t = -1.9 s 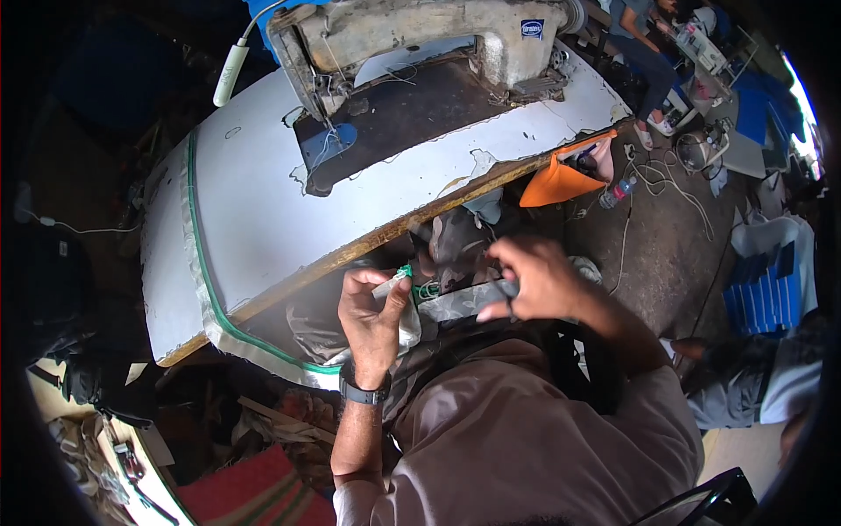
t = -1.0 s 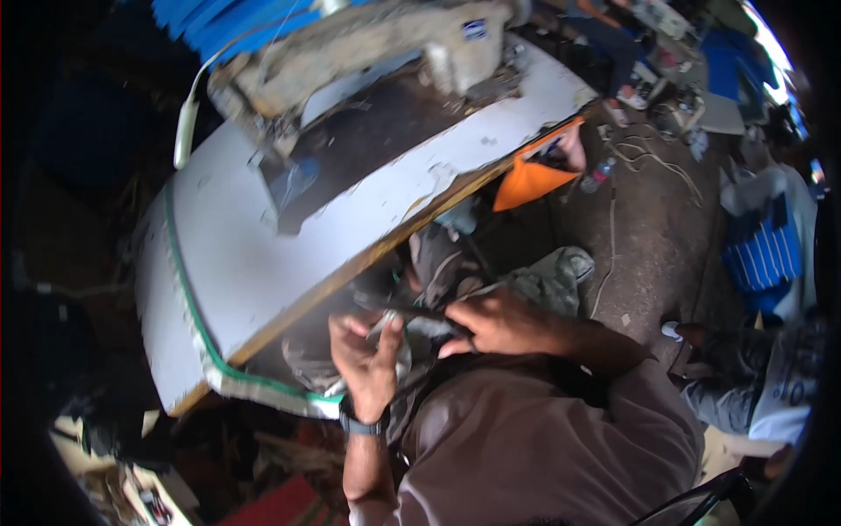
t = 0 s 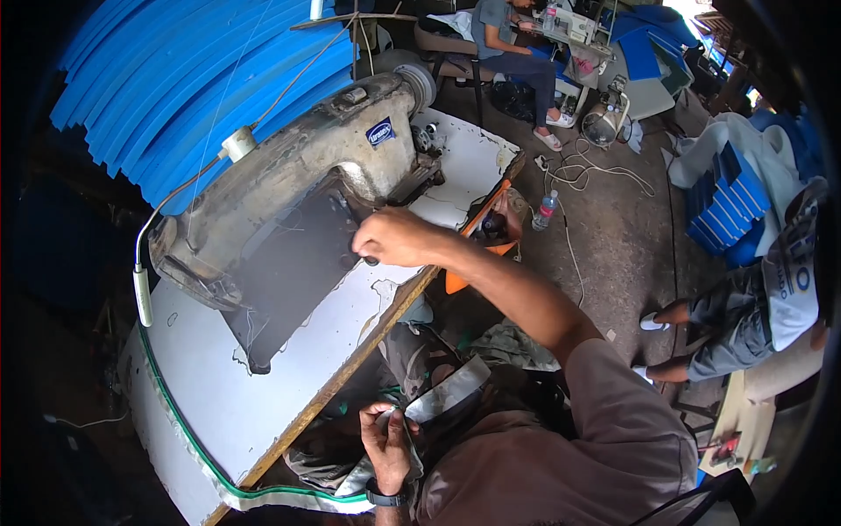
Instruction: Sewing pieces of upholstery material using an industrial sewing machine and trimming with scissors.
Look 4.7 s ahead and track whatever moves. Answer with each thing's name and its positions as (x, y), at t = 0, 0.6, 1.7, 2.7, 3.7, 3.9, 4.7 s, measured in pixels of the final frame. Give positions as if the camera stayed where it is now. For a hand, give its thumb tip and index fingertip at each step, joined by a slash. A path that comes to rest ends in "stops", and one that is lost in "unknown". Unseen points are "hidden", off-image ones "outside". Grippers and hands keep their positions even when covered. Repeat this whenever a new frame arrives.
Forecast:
black-handled scissors: (367, 255) (360, 237) stops
pale fabric strip with green zipper: (256, 496) (263, 497) (207, 454) (268, 503) (274, 502) (274, 502) (283, 507)
small metal zipper slider: hidden hidden hidden (436, 397) (424, 383) (424, 389) (415, 394)
left hand: (399, 413)/(391, 408) (459, 372)/(449, 363) (427, 414)/(422, 407) (412, 405)/(408, 396) (420, 405)/(412, 399) (422, 403)/(413, 397) (410, 402)/(406, 397)
right hand: (368, 244)/(367, 251) (391, 206)/(391, 205) (427, 383)/(429, 383) (446, 394)/(440, 389) (432, 382)/(431, 384) (430, 388)/(431, 390) (424, 397)/(423, 398)

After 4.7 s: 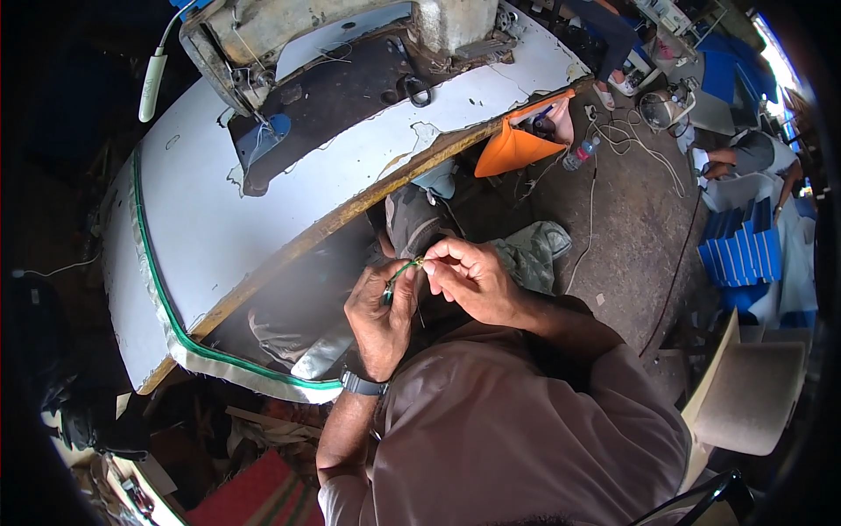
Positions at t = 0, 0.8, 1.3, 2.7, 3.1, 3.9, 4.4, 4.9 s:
small metal zipper slider: (419, 262) (400, 262) (402, 260) (418, 282) (422, 289) (408, 271) hidden hidden
left hand: (410, 270)/(406, 264) (395, 273)/(398, 264) (400, 270)/(398, 259) (408, 293)/(383, 269) (410, 298)/(378, 279) (408, 283)/(376, 274) (420, 293)/(387, 278) (404, 315)/(380, 288)
right hand: (428, 268)/(426, 269) (425, 259)/(421, 245) (414, 260)/(408, 252) (423, 273)/(421, 274) (425, 282)/(422, 281) (422, 274)/(424, 269) (412, 284)/(428, 270) (445, 225)/(461, 223)

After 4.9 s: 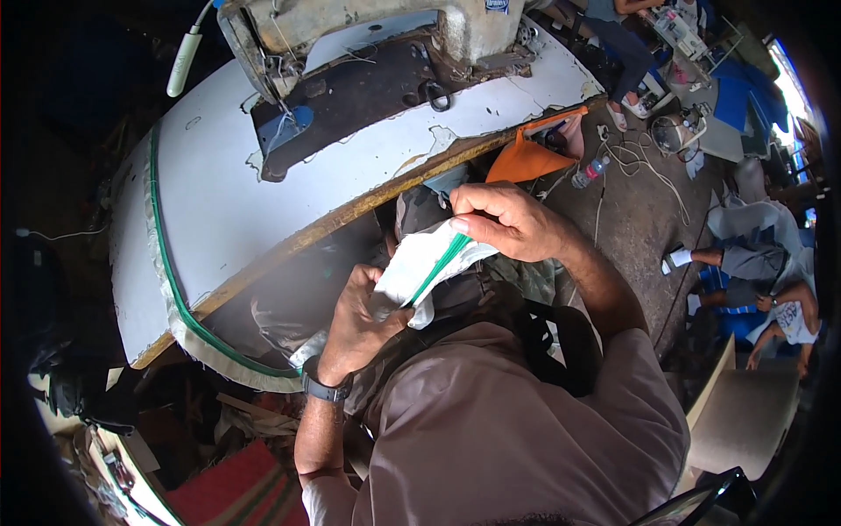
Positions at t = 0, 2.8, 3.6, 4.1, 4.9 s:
pale fabric strip with green zipper: (230, 355) (261, 508) (73, 431) (40, 297) (94, 210)
right hand: (457, 225)/(472, 225) (356, 431)/(318, 422) (371, 316)/(355, 310) (362, 393)/(370, 351) (275, 230)/(234, 233)

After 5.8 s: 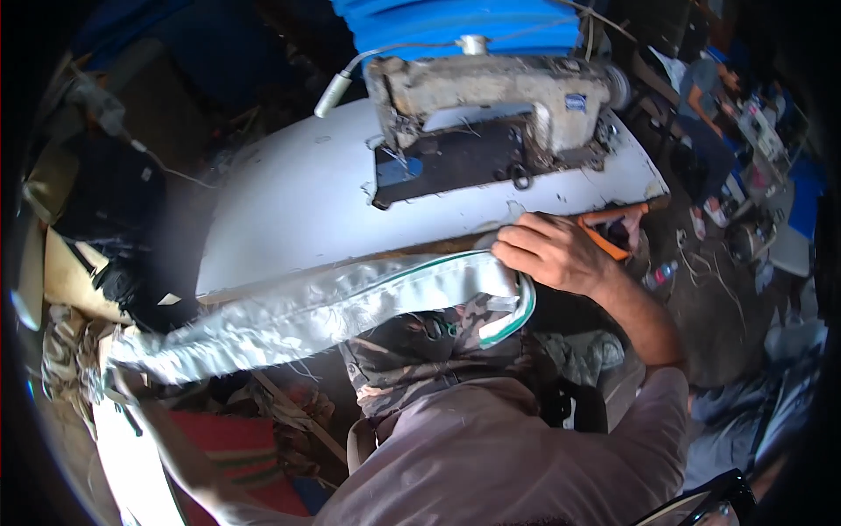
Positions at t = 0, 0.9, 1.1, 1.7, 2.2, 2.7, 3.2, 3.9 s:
pale fabric strip with green zipper: (315, 313) (390, 316) (402, 306) (340, 217) (319, 234) (334, 236) (352, 228) (354, 242)
left hand: (122, 335)/(118, 312) (436, 313)/(431, 303) (330, 291)/(327, 268) (192, 202)/(203, 190) (215, 260)/(214, 265) (296, 240)/(295, 219) (335, 235)/(338, 199) (268, 390)/(276, 386)
right hand: (516, 257)/(504, 248) (491, 316)/(486, 308) (505, 314)/(501, 308) (522, 212)/(511, 197) (438, 207)/(428, 188) (385, 265)/(395, 210) (395, 244)/(402, 199) (376, 265)/(371, 204)

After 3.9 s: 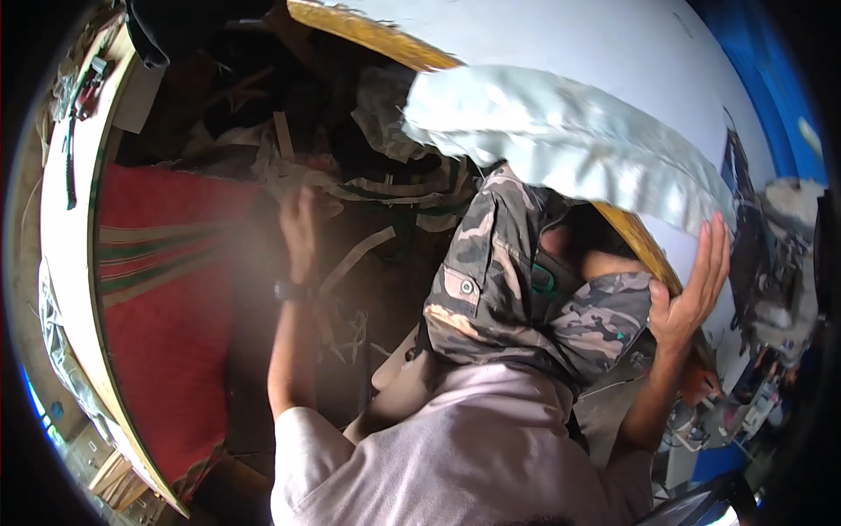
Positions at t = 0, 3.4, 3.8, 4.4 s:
white-backed striped fabric strip: (394, 188) (533, 376) (635, 306) (559, 283)
left hand: (316, 190)/(328, 186) (225, 252)/(238, 266) (449, 189)/(443, 139) outside
right hand: (657, 279)/(711, 222) (661, 451)/(663, 439) (684, 438)/(695, 418) (702, 409)/(710, 384)

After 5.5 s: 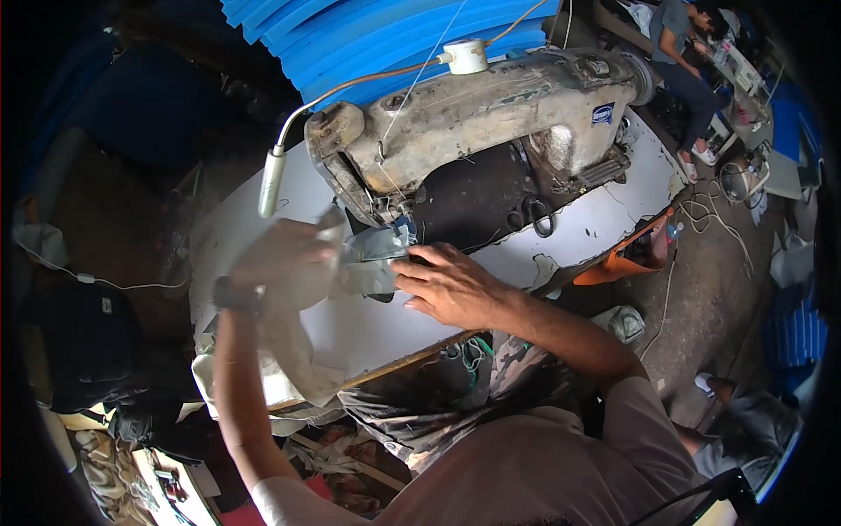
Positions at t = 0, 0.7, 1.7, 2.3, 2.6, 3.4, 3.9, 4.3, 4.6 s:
pale fabric strip with green zipper: (368, 263) (379, 270) (233, 319) (234, 325) (235, 324) (271, 314) stops
white-backed striped fabric strip: (289, 316) (341, 338) (351, 278) (353, 293) (355, 293) (331, 283) stops
left hand: (320, 258)/(318, 258) (338, 296)/(347, 286) (358, 258)/(344, 249) (363, 275)/(348, 266) (368, 274)/(352, 264) (399, 287)/(403, 265) (401, 276)/(404, 252) stops
right hand: (411, 305)/(404, 284) (426, 295)/(413, 279) (433, 293)/(420, 282) (435, 301)/(429, 292) (438, 302)/(431, 294) (431, 298)/(414, 273) (435, 278)/(417, 259) (415, 239)/(418, 232) (414, 235)/(418, 229)

